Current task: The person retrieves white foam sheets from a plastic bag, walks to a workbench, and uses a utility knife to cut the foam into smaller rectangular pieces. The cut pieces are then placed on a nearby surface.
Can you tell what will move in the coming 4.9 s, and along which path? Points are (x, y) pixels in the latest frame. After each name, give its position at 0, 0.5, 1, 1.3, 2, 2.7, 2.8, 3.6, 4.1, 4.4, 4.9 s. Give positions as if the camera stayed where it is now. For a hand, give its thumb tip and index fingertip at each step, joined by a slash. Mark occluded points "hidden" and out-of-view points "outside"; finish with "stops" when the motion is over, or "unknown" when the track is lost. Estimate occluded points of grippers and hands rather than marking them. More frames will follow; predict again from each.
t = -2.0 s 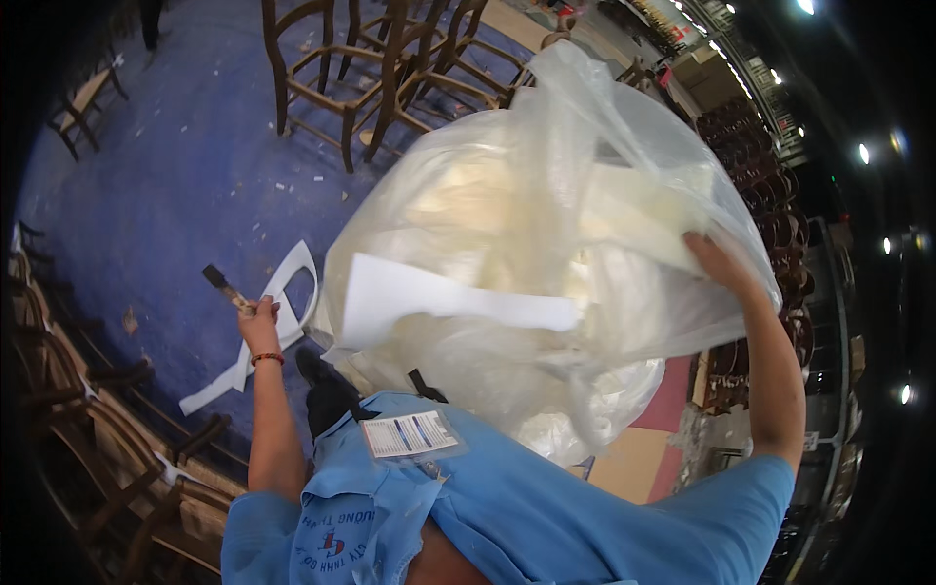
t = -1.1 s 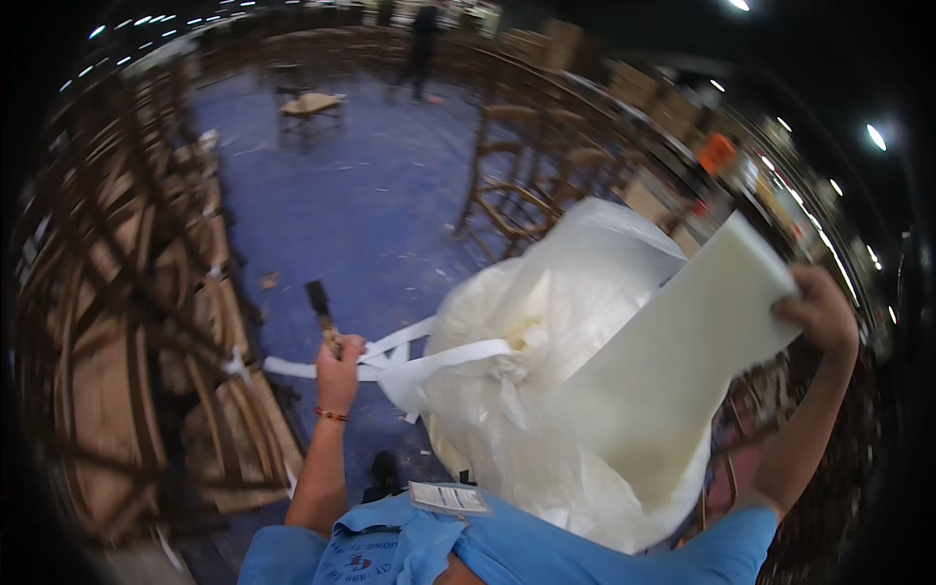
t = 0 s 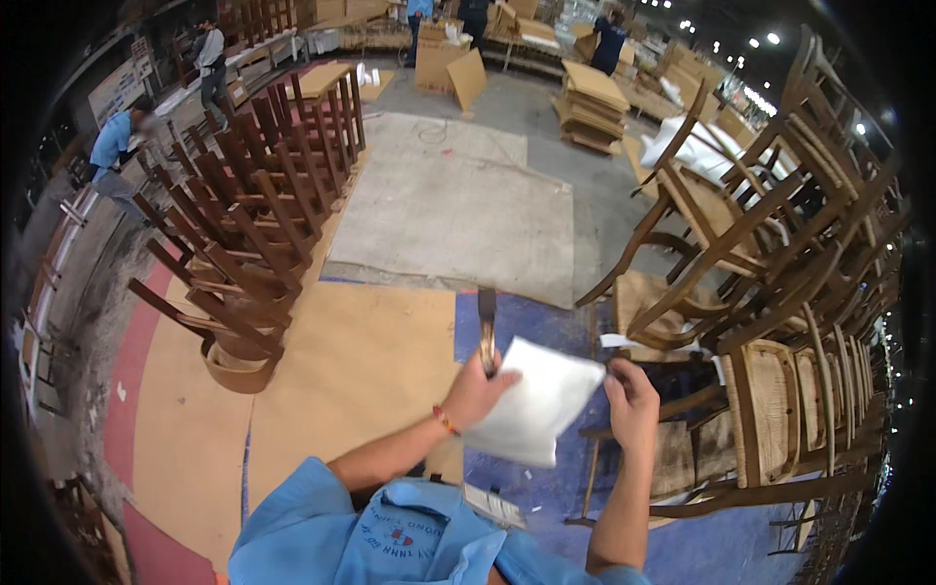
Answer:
knife with wooden handle: (487, 345) (510, 210) (564, 144) (585, 161) (570, 93) (530, 70) (528, 70) (527, 61) (536, 61) (532, 55) (526, 54)
black blade sheath: (487, 304) (516, 189) (566, 131) (587, 151) (567, 86) (524, 67) (521, 64) (520, 58) (529, 60) (525, 54) (521, 54)
white foam sheet: (534, 398) (518, 276) (513, 188) (490, 119) (528, 93) (522, 61) (520, 60) (520, 59) (528, 62) (523, 55) (523, 55)
left hand: (518, 374)/(495, 370) (513, 238)/(504, 224) (498, 157)/(486, 148) (475, 97)/(478, 91) (520, 88)/(520, 86) (517, 60)/(518, 61) (516, 61)/(516, 61) (516, 58)/(515, 58) (523, 60)/(523, 61) (520, 54)/(520, 56) (518, 53)/(516, 56)
right hand: (609, 380)/(615, 364) (505, 213)/(507, 212) (559, 146)/(556, 147) (579, 160)/(584, 163) (574, 94)/(567, 96) (534, 69)/(533, 74) (531, 69)/(530, 74) (531, 60)/(531, 64) (539, 62)/(540, 63) (534, 56)/(534, 55) (531, 55)/(529, 55)

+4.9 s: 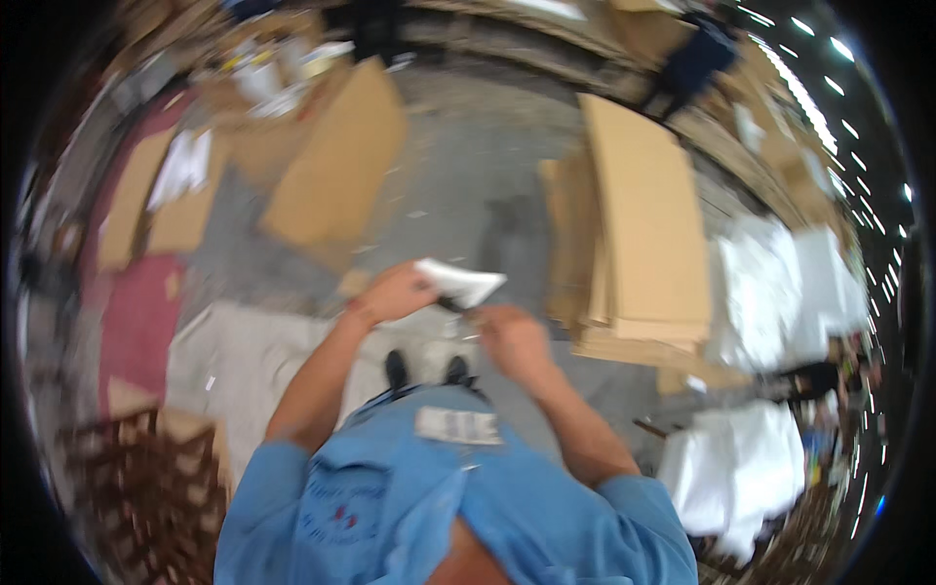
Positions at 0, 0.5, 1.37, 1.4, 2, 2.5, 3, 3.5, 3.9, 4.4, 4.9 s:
knife with wooden handle: (467, 313) (506, 324) (490, 321) (489, 320) (492, 303) (533, 315) (487, 275) (384, 168) (322, 40) (280, 21) hidden
black blade sheath: (448, 303) (486, 310) (474, 306) (474, 305) (479, 292) (365, 246) (292, 317) (234, 366) (225, 361) (302, 387) (330, 330)
white foam sheet: (456, 285) (498, 298) (475, 300) (475, 296) (475, 283) (377, 265) (330, 322) (276, 344) (237, 349) (337, 336) (350, 290)
left hand: (433, 295)/(427, 294) (471, 300)/(464, 294) (455, 297)/(449, 294) (458, 295)/(452, 292) (468, 280)/(462, 282) (358, 249)/(355, 249) (286, 324)/(285, 326) (231, 371)/(234, 375) (224, 366)/(229, 371) (298, 383)/(310, 397) (330, 322)/(343, 334)
right hand: (485, 329)/(480, 315) (518, 341)/(519, 331) (494, 323)/(499, 323) (494, 321)/(500, 321) (498, 307)/(502, 307) (539, 323)/(538, 326) (492, 284)/(486, 283) (387, 175)/(383, 174) (333, 35)/(334, 36) (280, 19)/(280, 18) (273, 56)/(275, 56)

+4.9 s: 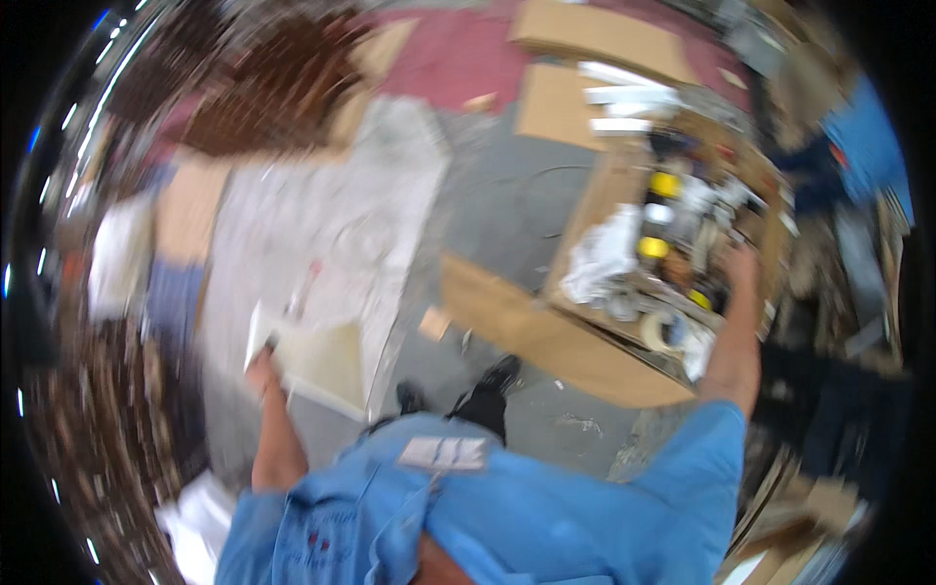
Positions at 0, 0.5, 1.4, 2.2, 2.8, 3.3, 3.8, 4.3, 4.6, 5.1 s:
white foam sheet: (313, 360) (304, 375) (205, 363) (235, 346) (237, 348) (226, 356) (243, 354) (241, 359) (231, 361) (232, 360)
left hand: (269, 348)/(272, 352) (272, 362)/(273, 356) (176, 350)/(176, 338) (182, 302)/(152, 291) (229, 330)/(212, 287) (222, 328)/(226, 301) (237, 332)/(235, 315) stops
right hand: (727, 245)/(731, 247) (725, 232)/(731, 216) (185, 324)/(189, 306) (223, 323)/(233, 310) (222, 313)/(231, 306) (227, 328)/(218, 329) (223, 319)/(216, 313) (231, 324)/(222, 326) (235, 328)/(220, 336) (249, 332)/(237, 337)

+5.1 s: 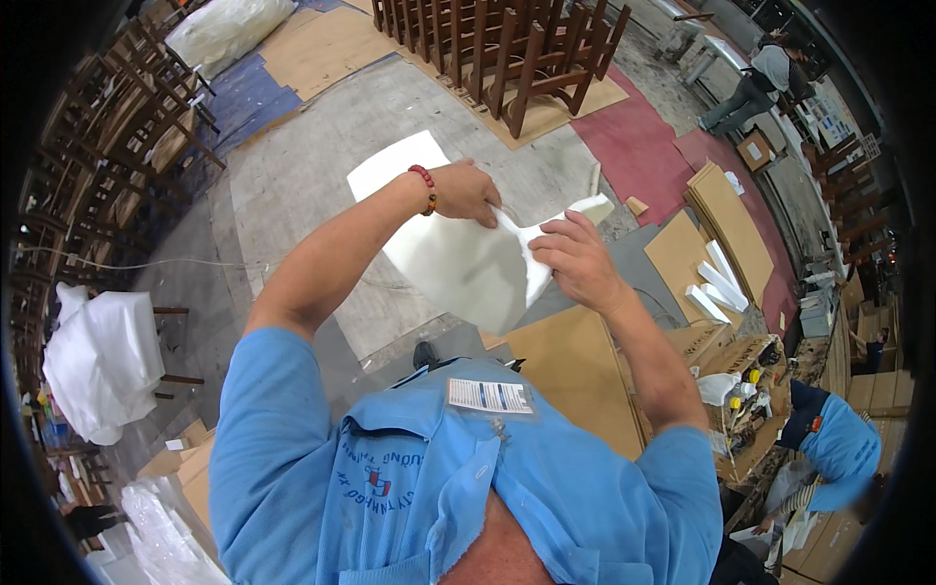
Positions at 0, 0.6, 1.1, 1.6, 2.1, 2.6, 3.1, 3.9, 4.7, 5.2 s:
white foam sheet: (456, 252) (487, 295) (380, 201) (312, 255) (240, 209) (203, 163) (226, 82) (221, 29) (211, 15) (210, 19)
narrow torn foam piece: (563, 234) (573, 207) (639, 330) (497, 245) (225, 122) (257, 104) (268, 40) (299, 66) (261, 2) (243, 4)
left hand: (489, 225)/(485, 217) (520, 270)/(514, 251) (361, 213)/(353, 214) (293, 263)/(296, 264) (213, 206)/(229, 221) (183, 150)/(195, 160) (226, 56)/(225, 61) (216, 22)/(214, 23) (216, 2)/(215, 6) (200, 9)/(201, 13)
right hand: (550, 261)/(541, 255) (537, 255)/(530, 249) (640, 305)/(644, 303) (519, 209)/(528, 198) (243, 137)/(217, 131) (226, 112)/(225, 111) (226, 52)/(227, 56) (296, 49)/(299, 51) (248, 2)/(250, 3) (227, 10)/(229, 14)

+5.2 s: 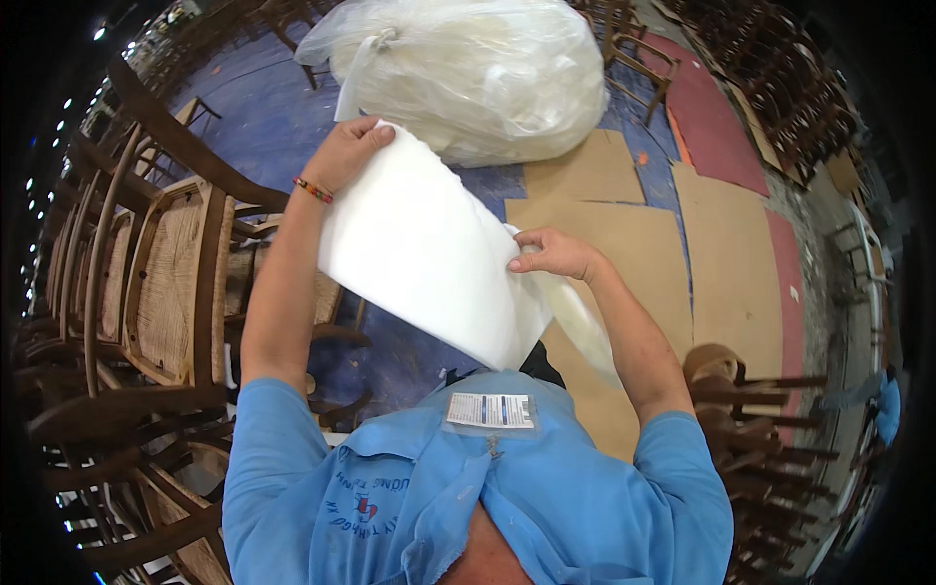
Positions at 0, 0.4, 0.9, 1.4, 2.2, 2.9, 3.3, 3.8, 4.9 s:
white foam sheet: (424, 249) (452, 161) (402, 128) (340, 120) (296, 122) (302, 56) (353, 8) hidden hidden
narrow torn foam piece: (578, 319) (567, 135) (458, 58) (378, 61) (363, 39) (381, 17) hidden hidden hidden
large plastic bag of foam: (468, 76) (468, 76) (468, 76) (468, 76) (468, 76) (476, 74) (458, 46) (463, 41) (479, 71)
long white foam tie strip: (355, 73) (355, 73) (355, 73) (355, 73) (355, 73) (355, 73) (355, 73) (355, 73) (379, 35)
left hand: (394, 130)/(399, 140) (417, 122)/(409, 84) (391, 124)/(388, 126) (340, 135)/(338, 139) (288, 135)/(287, 135) (293, 66)/(296, 62) (396, 3)/outside outside (380, 21)/(387, 20)
right hand: (512, 267)/(509, 253) (501, 139)/(496, 139) (481, 23)/(472, 14) (416, 36)/(416, 34) (394, 27)/(399, 26) outside outside outside (415, 37)/(423, 42)

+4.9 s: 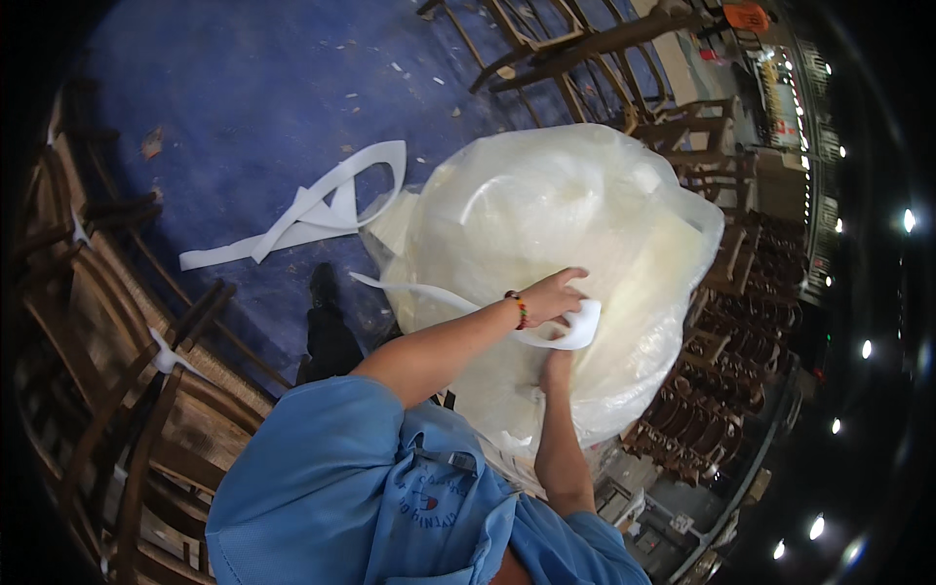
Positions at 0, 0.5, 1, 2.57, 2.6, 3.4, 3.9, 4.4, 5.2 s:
large plastic bag of foam: (548, 278) (540, 261) (520, 258) (469, 257) (468, 258) (480, 250) (482, 251) (573, 289) (572, 283)
long white foam tie strip: (541, 333) (548, 333) (560, 342) (532, 344) (532, 346) (568, 376) (565, 380) (573, 415) (498, 344)
cream-white foam sheet: hidden hidden hidden hidden hidden (482, 257) (479, 254) (577, 260) (718, 419)
left hand: (576, 310)/(584, 287) (612, 254)/(616, 240) (516, 303)/(513, 299) (515, 271)/(528, 257) (517, 274)/(528, 263) (553, 304)/(549, 309) (548, 306)/(544, 309) (611, 348)/(596, 347) (368, 201)/(357, 205)
right hand: (558, 332)/(553, 325) (526, 357)/(521, 365) (560, 377)/(564, 368) (458, 195)/(456, 194) (458, 194)/(456, 194) (484, 204)/(486, 189) (482, 213)/(483, 197) (683, 324)/(685, 310) (766, 457)/(764, 457)

